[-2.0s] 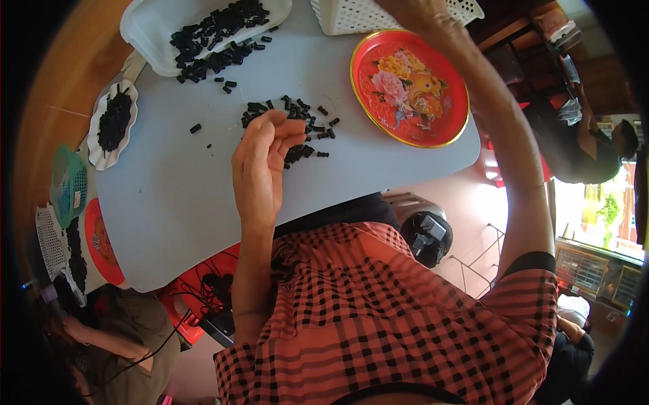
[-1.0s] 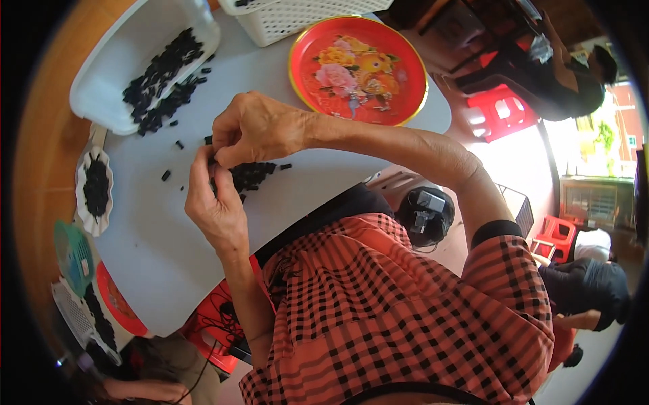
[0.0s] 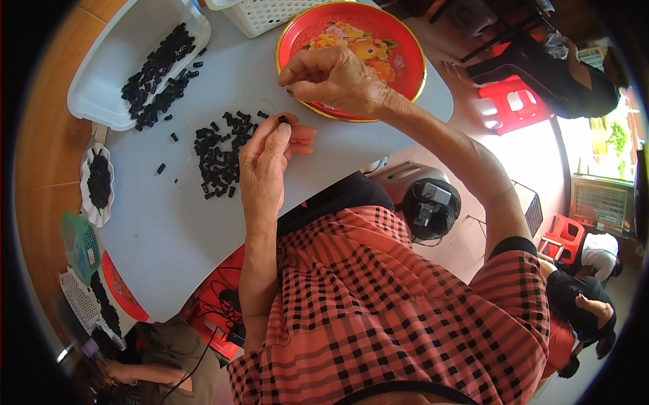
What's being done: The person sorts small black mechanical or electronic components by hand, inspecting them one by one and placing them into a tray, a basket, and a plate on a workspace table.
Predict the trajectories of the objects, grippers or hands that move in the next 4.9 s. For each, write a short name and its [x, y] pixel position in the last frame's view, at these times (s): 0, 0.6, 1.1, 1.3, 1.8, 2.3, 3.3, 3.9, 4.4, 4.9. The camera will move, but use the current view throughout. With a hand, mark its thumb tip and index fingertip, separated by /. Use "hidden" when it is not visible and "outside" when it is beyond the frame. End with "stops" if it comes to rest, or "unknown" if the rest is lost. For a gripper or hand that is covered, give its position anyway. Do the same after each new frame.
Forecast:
small black plastic component: [283, 120] [249, 133] [200, 165] [198, 167] [231, 149] [248, 145] hidden hidden hidden hidden
left hand: [282, 124]/[298, 120] [248, 136]/[268, 130] [197, 172]/[212, 158] [197, 173]/[210, 159] [225, 155]/[243, 147] [237, 148]/[257, 148] [237, 141]/[252, 128] [237, 132]/[254, 117] [215, 147]/[233, 129] [215, 159]/[230, 145]
right hand: [297, 89]/[288, 86] [255, 127]/[248, 124] [178, 135]/[176, 124] [188, 132]/[189, 123] [222, 139]/[217, 140] [239, 128]/[232, 134] [257, 156]/[245, 130] [268, 150]/[259, 130] [206, 8]/outside [205, 58]/[200, 58]

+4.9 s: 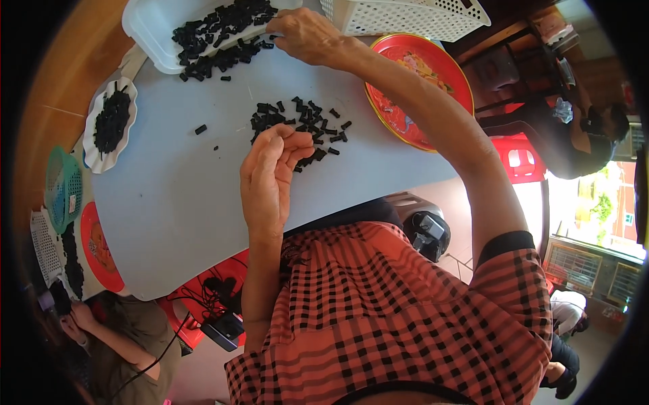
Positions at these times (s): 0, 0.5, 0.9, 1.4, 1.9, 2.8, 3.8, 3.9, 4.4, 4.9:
small black plastic component: hidden [271, 112] [302, 114] [342, 119] [351, 120] [305, 137] [316, 132] [320, 131] [333, 134] [327, 122]
left hand: [274, 138]/[292, 129] [277, 135]/[265, 111] [313, 126]/[311, 113] [339, 122]/[347, 120] [351, 124]/[357, 120] [305, 142]/[315, 136] [306, 134]/[324, 135] [308, 132]/[328, 134] [325, 131]/[340, 134] [316, 124]/[332, 121]
right hand: [278, 37]/[271, 34] [289, 109]/[277, 102] [327, 124]/[322, 120] [381, 104]/[380, 100] [388, 97]/[383, 93] [298, 98]/[288, 91] [317, 116]/[309, 116] [322, 116]/[315, 115] [340, 122]/[336, 118] [334, 142]/[321, 109]

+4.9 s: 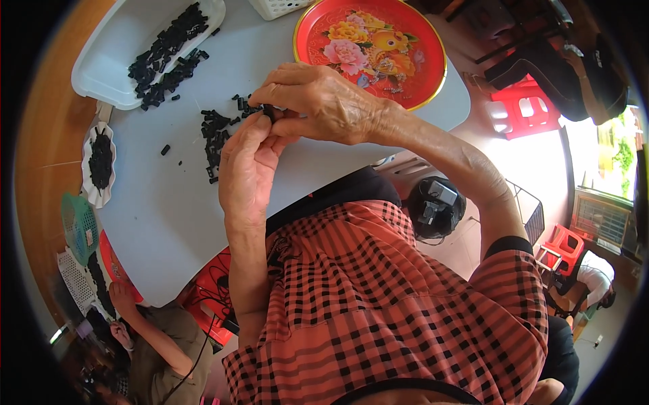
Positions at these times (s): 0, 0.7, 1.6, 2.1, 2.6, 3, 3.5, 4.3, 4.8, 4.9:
left hand: [257, 117]/[276, 109] [262, 127]/[280, 106] [223, 130]/[244, 112] [230, 144]/[248, 131] [229, 144]/[243, 133] [225, 142]/[237, 130] [206, 139]/[218, 126] [228, 70]/[226, 68] [241, 96]/[251, 89] [246, 102]/[256, 96]
right hand: [280, 130]/[256, 101] [280, 137]/[263, 114] [210, 19]/[204, 8] [207, 69]/[197, 72] [224, 51]/[218, 49] [216, 62]/[217, 58] [239, 58]/[234, 53] [273, 142]/[269, 133] [322, 68]/[321, 64] [317, 71]/[318, 67]

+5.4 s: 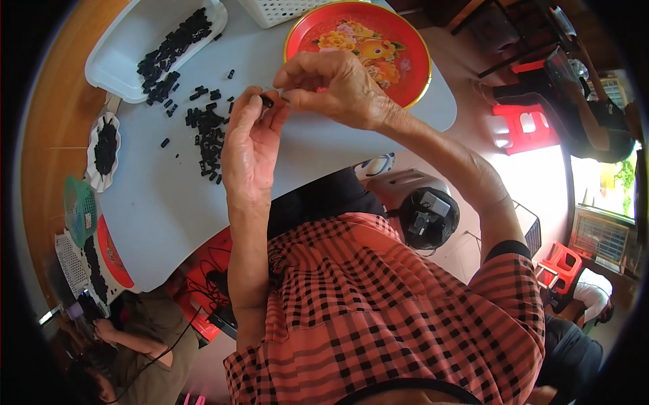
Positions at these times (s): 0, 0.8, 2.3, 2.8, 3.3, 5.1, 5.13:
small black plastic component: [267, 100] hidden [266, 117] [239, 129] [238, 125] [274, 138] [275, 138]
left hand: [254, 98]/[261, 89] [265, 87]/[273, 75] [272, 116]/[278, 111] [241, 131]/[248, 120] [235, 132]/[245, 121] [263, 141]/[278, 133] [263, 142]/[279, 134]
right hand: [292, 95]/[286, 88] [289, 102]/[281, 84] [274, 112]/[267, 109] [245, 113]/[238, 111] [250, 68]/[242, 67] [282, 151]/[265, 126] [283, 150]/[266, 126]

